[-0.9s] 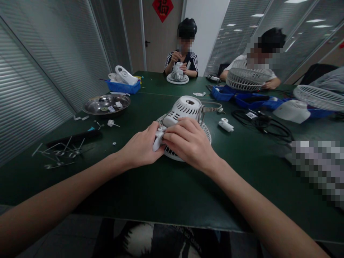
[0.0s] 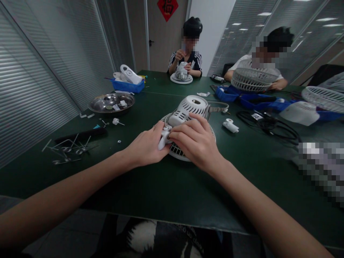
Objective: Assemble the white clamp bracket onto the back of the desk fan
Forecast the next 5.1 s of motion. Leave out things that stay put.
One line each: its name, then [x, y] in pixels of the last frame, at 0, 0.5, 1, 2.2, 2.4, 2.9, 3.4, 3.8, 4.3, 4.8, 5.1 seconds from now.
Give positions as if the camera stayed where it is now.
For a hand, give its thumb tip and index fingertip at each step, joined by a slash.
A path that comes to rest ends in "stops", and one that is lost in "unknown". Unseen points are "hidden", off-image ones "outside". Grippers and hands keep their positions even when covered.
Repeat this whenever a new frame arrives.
white desk fan head: [189, 122] [191, 122] [193, 122] [182, 119] stops
white hinge bracket with teal knob: [164, 138] [164, 135] [163, 135] [153, 118] [154, 129] [161, 135] stops
white forked hinge bracket: [231, 126] [231, 126] [231, 126] [231, 126] [227, 123] [221, 124] [215, 125] [219, 139] [192, 150] [189, 157] [186, 155]
white knob bolt: [225, 110] [225, 110] [225, 110] [225, 110] [225, 110] [225, 108] [229, 111] [242, 121] [204, 132] [242, 117] [232, 120]
left hand: [171, 144]/[167, 133] [171, 138]/[167, 134] [172, 137]/[167, 133] [157, 117]/[153, 110] [164, 127]/[158, 122] [155, 117]/[145, 99] [158, 144]/[151, 159] [187, 178]/[194, 170] [198, 157]/[190, 141] [198, 165]/[193, 159] [192, 156]/[190, 149]
right hand: [175, 139]/[170, 138] [177, 137]/[170, 138] [176, 135]/[169, 135] [238, 108]/[239, 104] [220, 124]/[231, 119] [229, 106]/[232, 106] [216, 127]/[216, 123] [215, 134]/[210, 133] [194, 144]/[188, 144] [209, 137]/[208, 129] [210, 132]/[202, 123]

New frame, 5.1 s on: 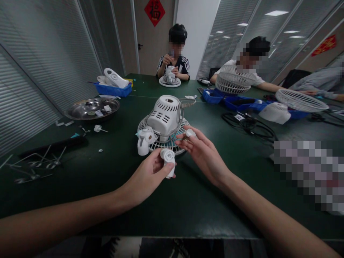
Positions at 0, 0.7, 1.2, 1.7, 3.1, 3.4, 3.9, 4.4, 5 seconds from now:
white forked hinge bracket: [169, 162] [170, 166] [169, 166] [179, 164] [176, 165] [175, 164] [175, 166] [176, 166] [177, 169]
white knob bolt: [190, 133] [176, 150] [172, 153] [180, 151] [179, 149] [178, 150] [178, 155] [179, 156] [180, 157]
left hand: [175, 163]/[174, 155] [172, 157]/[177, 151] [167, 154]/[174, 149] [174, 163]/[181, 151] [171, 156]/[178, 151] [172, 159]/[174, 150] [174, 162]/[176, 150] [173, 161]/[176, 152] [174, 162]/[176, 154]
right hand: [191, 137]/[184, 128] [178, 157]/[173, 145] [174, 161]/[172, 149] [178, 160]/[175, 146] [181, 157]/[174, 145] [180, 159]/[174, 147] [180, 163]/[173, 151] [182, 165]/[175, 154] [181, 165]/[173, 154]

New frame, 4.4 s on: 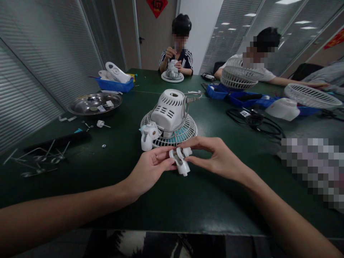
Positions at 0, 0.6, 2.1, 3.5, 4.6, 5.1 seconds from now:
white forked hinge bracket: [181, 162] [182, 165] [181, 162] [182, 164] [193, 172] [188, 169]
white knob bolt: [187, 152] [188, 153] [183, 152] [184, 154] hidden [218, 149]
left hand: [178, 157]/[181, 148] [179, 158]/[181, 150] [179, 156]/[182, 149] [182, 158]/[185, 149] [179, 184]/[185, 173] [162, 158]/[166, 157]
right hand: [188, 161]/[180, 150] [187, 161]/[178, 150] [184, 158]/[176, 148] [186, 160]/[176, 148] [206, 144]/[209, 142] [185, 171]/[180, 162]

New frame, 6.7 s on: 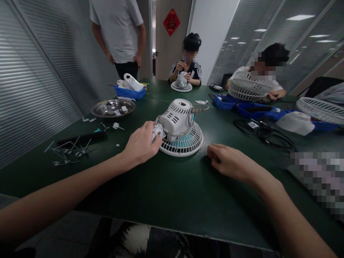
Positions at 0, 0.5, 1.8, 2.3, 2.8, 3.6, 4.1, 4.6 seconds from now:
white hinge bracket with teal knob: [157, 133] [153, 126] [151, 126] [164, 144] [174, 147] [178, 150] stops
left hand: [159, 135]/[157, 129] [154, 127]/[154, 119] [153, 128]/[155, 123] [157, 127]/[161, 133] [167, 145]/[170, 138] [165, 150]/[171, 149] [169, 147]/[170, 140] [169, 151]/[171, 137]
right hand: [216, 160]/[213, 160] [178, 129]/[172, 129] [157, 125]/[154, 123] [181, 144]/[175, 139] [181, 149]/[178, 140] [187, 147]/[189, 160] [187, 147]/[186, 141] [185, 147]/[184, 142]

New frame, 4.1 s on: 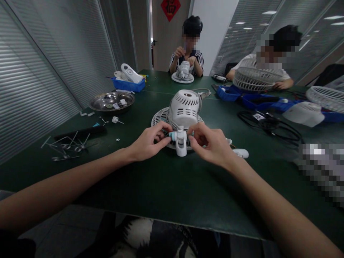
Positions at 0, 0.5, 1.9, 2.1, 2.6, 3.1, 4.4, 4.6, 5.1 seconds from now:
white hinge bracket with teal knob: [181, 142] [181, 142] [179, 140] [179, 141] [173, 140] [172, 138] [152, 113] [150, 110] [149, 109]
right hand: [190, 141]/[189, 135] [189, 141]/[187, 136] [188, 140]/[186, 134] [188, 140]/[186, 133] [182, 143]/[181, 131] [180, 141]/[182, 129] [182, 143]/[177, 140] [181, 144]/[176, 142] [181, 145]/[176, 143]

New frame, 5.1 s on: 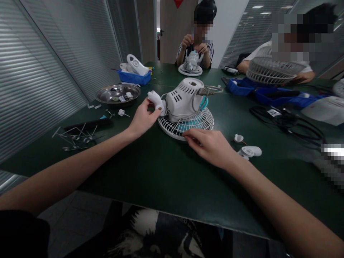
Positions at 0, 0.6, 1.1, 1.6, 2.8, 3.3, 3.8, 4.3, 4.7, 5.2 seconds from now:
white hinge bracket with teal knob: [156, 102] [177, 125] [189, 132] [186, 131] [186, 133] [187, 133] [187, 131] [188, 134] stops
left hand: [161, 110]/[160, 101] [160, 113]/[169, 109] [175, 123]/[177, 132] [178, 125]/[180, 132] [181, 139]/[183, 136] [179, 127]/[178, 138] [178, 133]/[177, 118] [180, 130]/[179, 136] [182, 132]/[183, 122] [183, 137]/[182, 136]
right hand: [188, 139]/[183, 137] [197, 131]/[192, 127] [198, 130]/[195, 123] [196, 131]/[194, 125] [196, 133]/[193, 129] [196, 131]/[193, 128] [197, 131]/[194, 127] [195, 132]/[194, 130] [199, 132]/[196, 126] [199, 135]/[195, 125]

